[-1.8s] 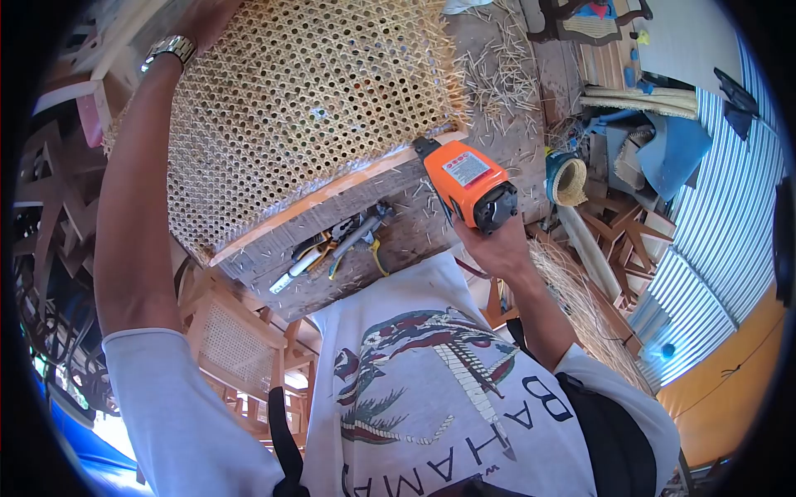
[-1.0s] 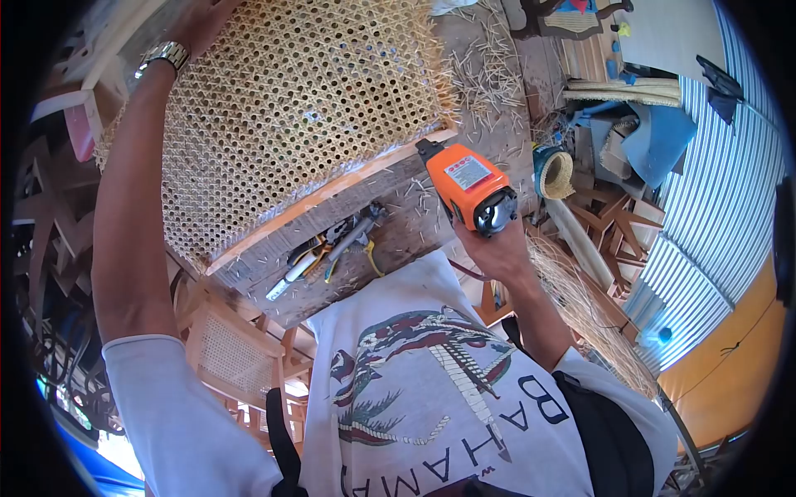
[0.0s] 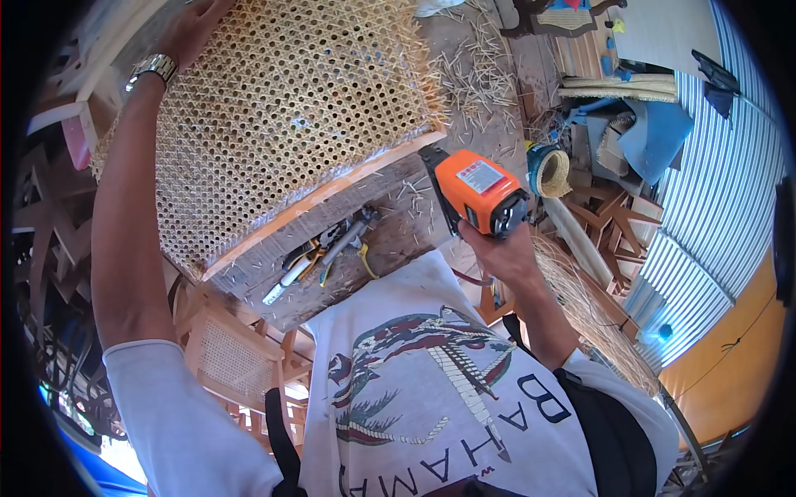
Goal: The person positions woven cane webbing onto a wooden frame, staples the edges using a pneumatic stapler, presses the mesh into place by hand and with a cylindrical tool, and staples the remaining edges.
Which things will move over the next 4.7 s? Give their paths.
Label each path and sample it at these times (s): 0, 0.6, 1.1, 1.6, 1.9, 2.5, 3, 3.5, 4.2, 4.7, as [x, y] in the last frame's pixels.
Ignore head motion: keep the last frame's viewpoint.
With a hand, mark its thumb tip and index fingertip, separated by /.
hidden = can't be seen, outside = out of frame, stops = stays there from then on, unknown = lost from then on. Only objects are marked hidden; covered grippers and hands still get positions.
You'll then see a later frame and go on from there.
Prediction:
orange pneumatic stapler: [478, 194] [471, 179] [465, 186] stops
woven cane webbing sheet: [292, 119] [290, 119] [262, 121] stops
metal-shafted hammer: [347, 239] [347, 239] [347, 239] [353, 236] [367, 222] [392, 245] [387, 229] [387, 225] [392, 234] [392, 234]
left hand: outside/[222, 4] outside [119, 88]/[125, 54] [224, 313]/[227, 301] [223, 279]/[218, 271] [244, 297]/[243, 292] [331, 358]/[332, 359] [246, 326]/[249, 325] [144, 293]/[133, 282] [284, 60]/outside
right hand: [462, 230]/[467, 205] [472, 198]/[482, 165] [399, 268]/[401, 238] [329, 254]/[349, 250] [347, 232]/[363, 227] [393, 262]/[403, 245] [391, 253]/[400, 229] [390, 251]/[401, 226] [413, 231]/[430, 212] outside

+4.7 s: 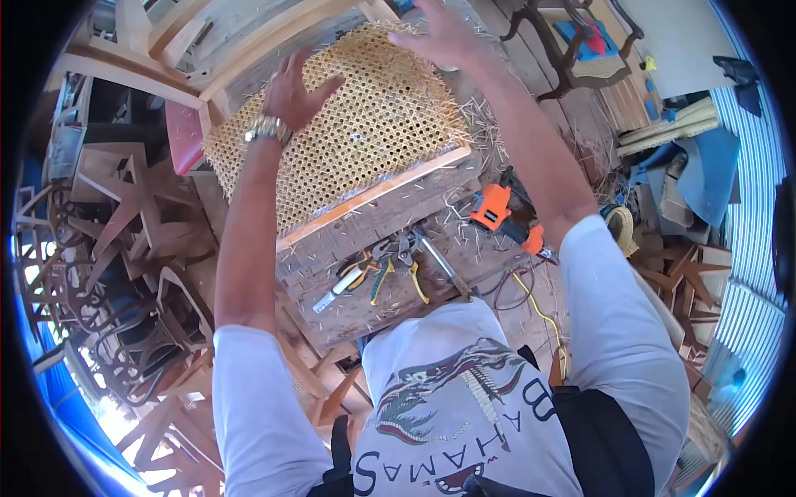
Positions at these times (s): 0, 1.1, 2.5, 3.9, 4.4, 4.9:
left hand: [341, 84]/[305, 48] [364, 60]/[342, 35] [306, 86]/[291, 65] [292, 80]/[276, 85] [291, 79]/[276, 82] unknown
right hand: [394, 36]/outside [379, 48]/[374, 33] [329, 67]/[323, 44] [367, 161]/[365, 145] [352, 162]/[356, 140] unknown

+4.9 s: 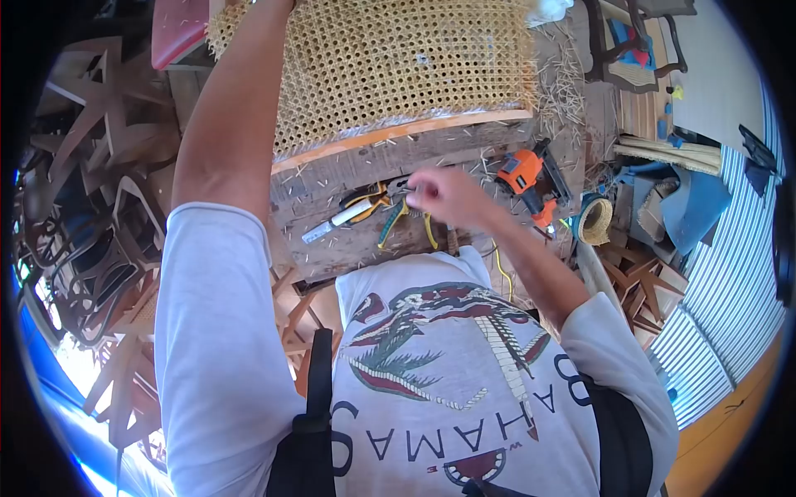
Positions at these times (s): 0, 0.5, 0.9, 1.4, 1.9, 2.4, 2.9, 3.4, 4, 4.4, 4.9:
knife with white cylindrical handle: [340, 219] [324, 230] [322, 235] [434, 217] [501, 95] [413, 106] [475, 27] [475, 44] [363, 222] [353, 251] [353, 251]

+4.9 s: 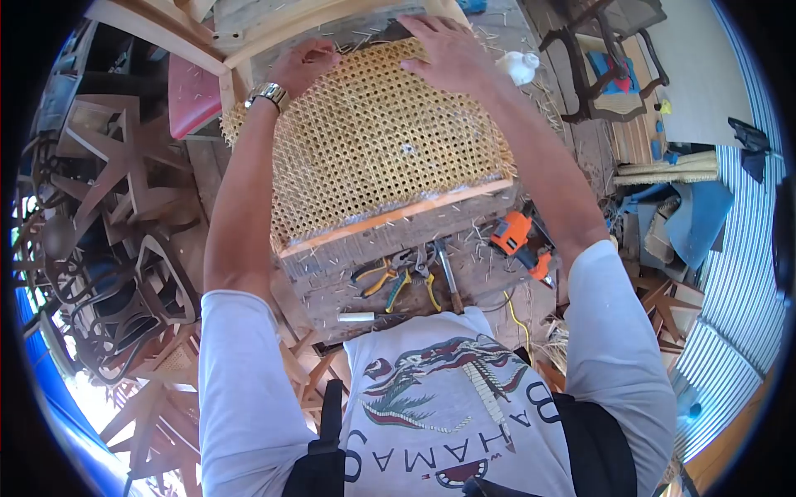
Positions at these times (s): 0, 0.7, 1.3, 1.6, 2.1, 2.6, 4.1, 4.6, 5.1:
woven cane webbing sheet: [379, 142] [365, 129] [359, 146] [359, 139] [359, 132] [367, 139] stops
left hand: [340, 60]/[328, 51] [320, 83]/[302, 64] [279, 103]/[270, 87] [282, 100]/[268, 83] [335, 68]/[319, 49] [346, 67]/[333, 57] [348, 70]/[337, 59] stops
right hand: [407, 58]/[408, 20] [380, 68]/[372, 44] [376, 64]/[373, 40] [372, 65]/[370, 44] [369, 69]/[368, 43] [367, 65]/[372, 45] [364, 66]/[368, 40] [358, 66]/[362, 40] [368, 64]/[368, 38]

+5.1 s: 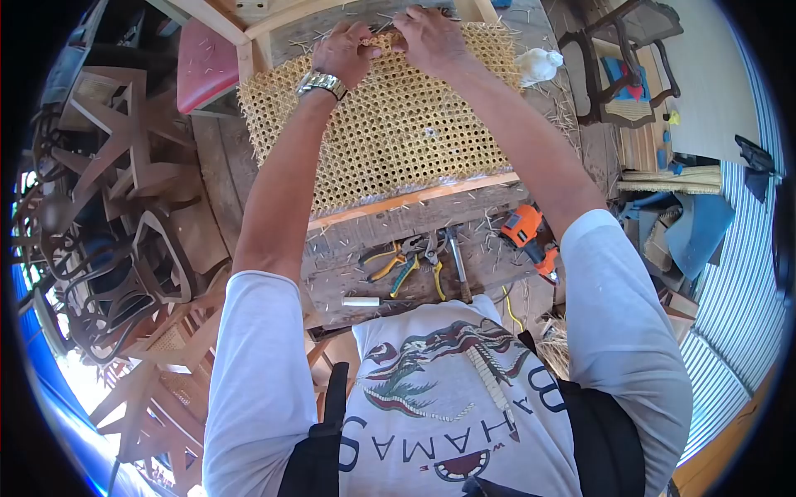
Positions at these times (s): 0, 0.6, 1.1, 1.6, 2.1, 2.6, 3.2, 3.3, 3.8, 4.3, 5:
orange pneumatic stapler: [530, 234] [532, 232] [562, 246] [455, 83] [431, 65] [421, 63] [461, 102] [467, 116] [411, 70] [400, 66] [390, 70]
woven cane webbing sheet: [392, 124] [411, 126] [396, 121] [393, 120] [381, 129] [381, 128] [386, 123] [383, 123] [368, 130] [360, 134] [367, 133]
left hand: [377, 50]/[368, 38] [375, 49]/[366, 35] [379, 50]/[368, 37] [380, 49]/[368, 34] [378, 47]/[370, 33] [379, 48]/[371, 35] [379, 50]/[371, 35] [374, 50]/[365, 32] [357, 58]/[339, 38] [353, 57]/[340, 40] [353, 54]/[343, 44]
right hand: [396, 45]/[398, 19] [531, 257]/[551, 238] [556, 266]/[567, 252] [447, 107]/[453, 102] [421, 92]/[426, 82] [414, 89]/[419, 82] [434, 119]/[447, 113] [442, 131]/[453, 124] [387, 88]/[399, 89] [382, 85]/[389, 88] [372, 94]/[382, 91]

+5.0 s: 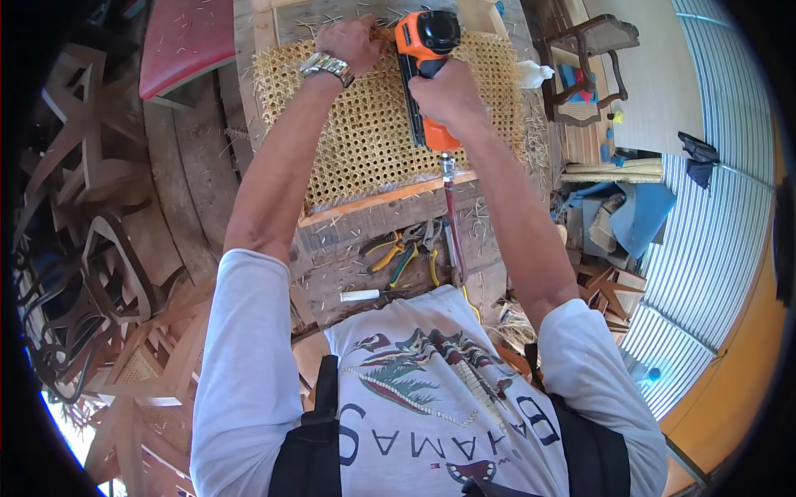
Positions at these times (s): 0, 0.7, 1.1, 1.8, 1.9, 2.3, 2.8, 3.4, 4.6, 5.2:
orange pneumatic stapler: [428, 65] [440, 75] [429, 70] [406, 63] [410, 60] [411, 76] [394, 70] [382, 69] [376, 73] [362, 74]
woven cane webbing sheet: [386, 122] [384, 121] [381, 125] [386, 127] [387, 123] [376, 127] [371, 125] [372, 127] [363, 129] [357, 128]
left hand: [384, 43]/[372, 32] [348, 52]/[335, 30] [347, 47]/[329, 34] [352, 47]/[332, 34] [350, 49]/[332, 33] [330, 53]/[317, 34] [328, 50]/[314, 37] [329, 51]/[315, 37] [304, 54]/[294, 46] [302, 54]/[290, 44]
right hand: [418, 84]/[422, 83] [428, 96]/[435, 98] [416, 88]/[421, 91] [408, 85]/[409, 86] [409, 81]/[411, 83] [399, 97]/[402, 95] [383, 92]/[387, 92] [376, 91]/[379, 89] [366, 95]/[368, 89] [352, 97]/[354, 91]

